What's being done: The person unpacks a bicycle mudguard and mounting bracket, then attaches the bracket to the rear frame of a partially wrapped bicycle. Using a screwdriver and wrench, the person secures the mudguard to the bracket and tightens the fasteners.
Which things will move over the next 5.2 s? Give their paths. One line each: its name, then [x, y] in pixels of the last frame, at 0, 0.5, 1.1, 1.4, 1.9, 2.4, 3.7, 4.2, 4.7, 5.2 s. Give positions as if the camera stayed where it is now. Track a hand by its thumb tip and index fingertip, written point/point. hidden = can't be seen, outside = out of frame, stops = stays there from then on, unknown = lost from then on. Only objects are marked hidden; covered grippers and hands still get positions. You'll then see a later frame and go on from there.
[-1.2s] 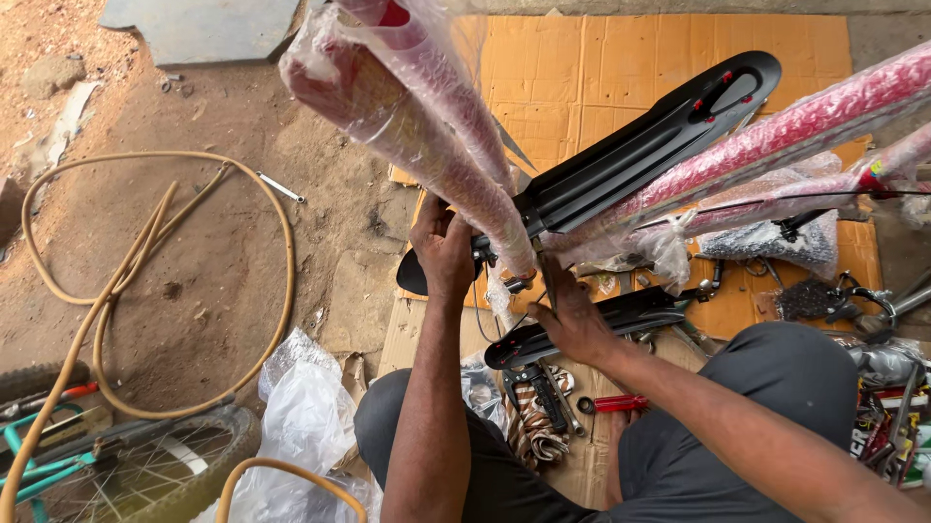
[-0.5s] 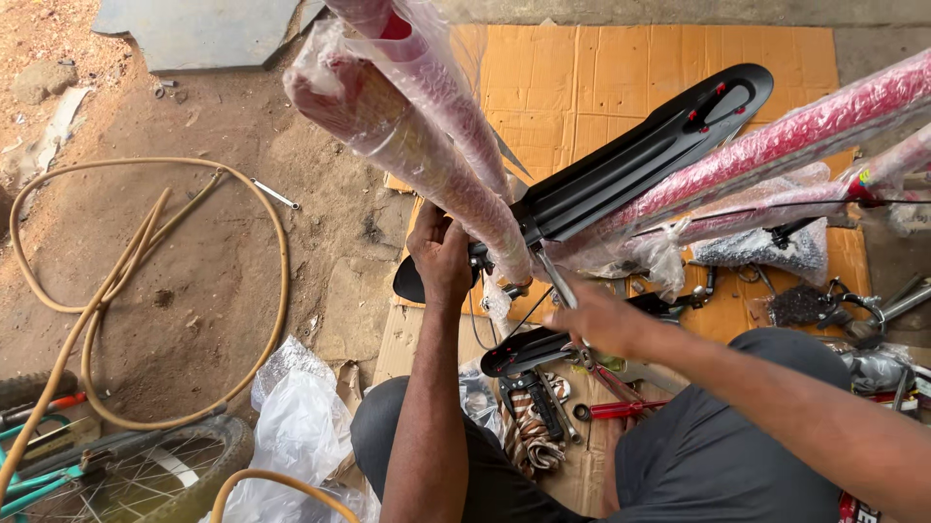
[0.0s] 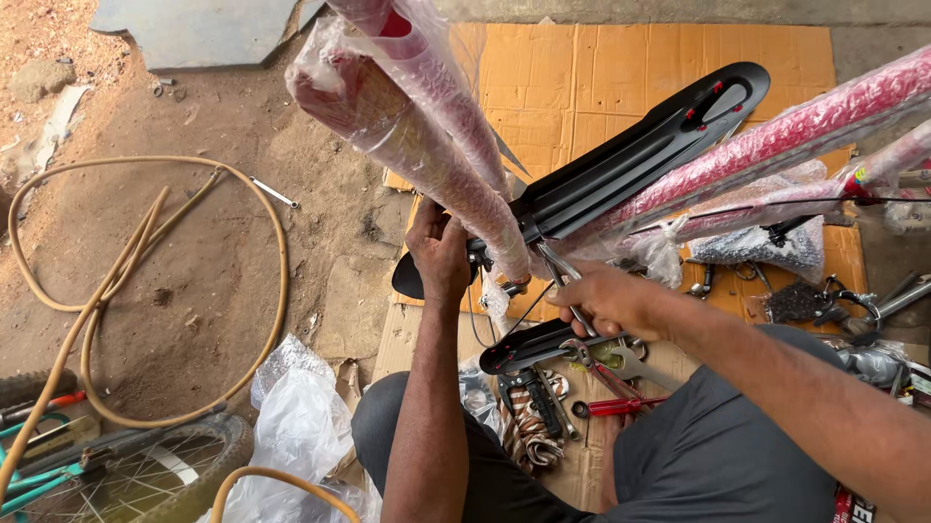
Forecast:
right hand: [554, 307]/[563, 280] [561, 308]/[562, 262] [546, 312]/[551, 266] [543, 308]/[550, 254] [545, 306]/[551, 265] [549, 308]/[560, 288] [548, 311]/[553, 276] [554, 314]/[556, 280] [557, 314]/[559, 279] [568, 321]/[568, 284]

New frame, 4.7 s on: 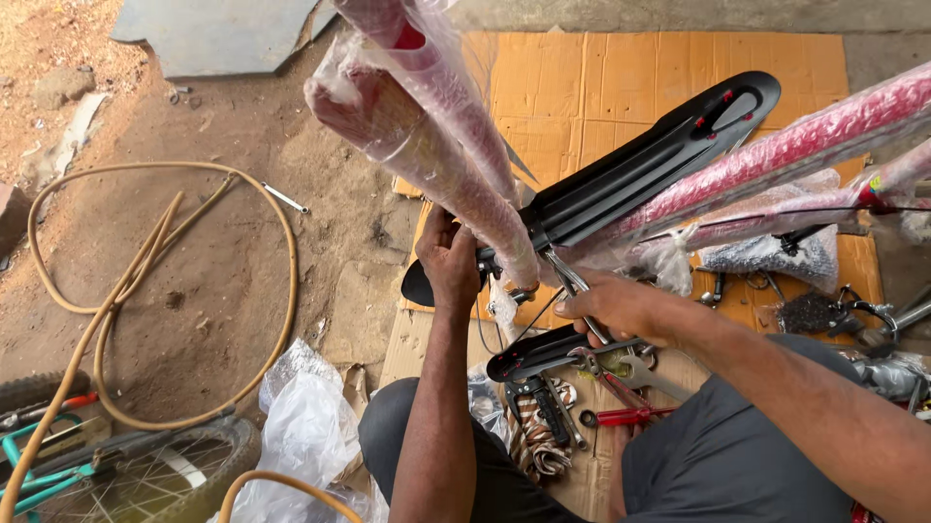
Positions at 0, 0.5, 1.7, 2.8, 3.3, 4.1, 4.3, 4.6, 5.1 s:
silver metal wrench: [575, 288] [578, 282] [557, 282] [562, 283] [569, 284] [561, 286] stops
left hand: [472, 214]/[460, 184] [470, 215]/[460, 186] [480, 215]/[464, 189] [482, 220]/[459, 185] [484, 219]/[457, 185] stops
right hand: [567, 315]/[569, 279] [577, 322]/[578, 285] [548, 313]/[548, 254] [558, 313]/[560, 263] [564, 321]/[567, 275] [558, 312]/[553, 265] [558, 317]/[559, 262] [567, 310]/[560, 254] [551, 306]/[555, 246]

